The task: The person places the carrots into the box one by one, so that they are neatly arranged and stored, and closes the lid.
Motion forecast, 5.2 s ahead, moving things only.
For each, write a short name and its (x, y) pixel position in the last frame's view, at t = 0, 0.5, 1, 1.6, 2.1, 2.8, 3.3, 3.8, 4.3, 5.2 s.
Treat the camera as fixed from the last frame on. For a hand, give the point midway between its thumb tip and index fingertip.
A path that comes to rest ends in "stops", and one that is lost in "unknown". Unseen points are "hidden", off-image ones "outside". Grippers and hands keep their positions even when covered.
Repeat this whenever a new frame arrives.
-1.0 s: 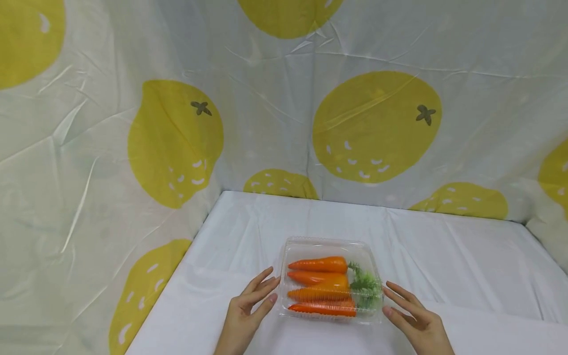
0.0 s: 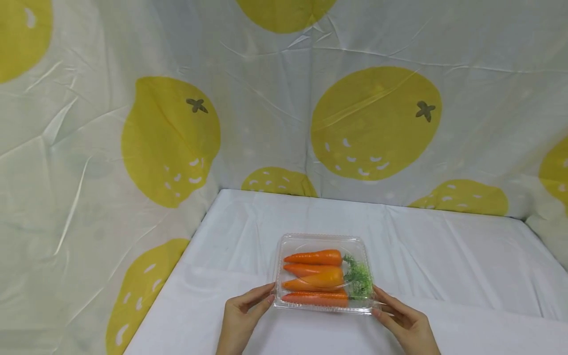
right hand: (368, 298) (371, 302) (368, 307) (363, 314) (366, 307) (369, 311) stops

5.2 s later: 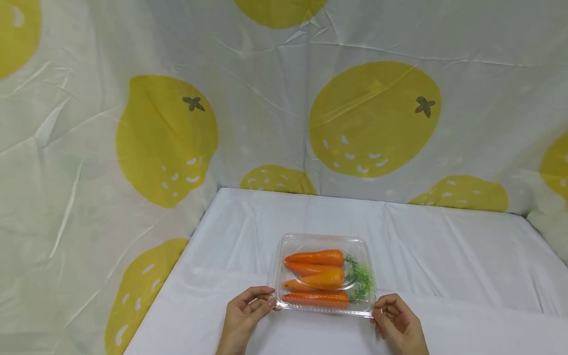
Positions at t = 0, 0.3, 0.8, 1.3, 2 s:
clear plastic clamshell box of carrots: (324, 275) (324, 275) (324, 275) (331, 274) (353, 262)
left hand: (269, 298) (268, 297) (269, 297) (276, 296) (298, 277)
right hand: (370, 308) (370, 310) (370, 310) (376, 309) (396, 297)

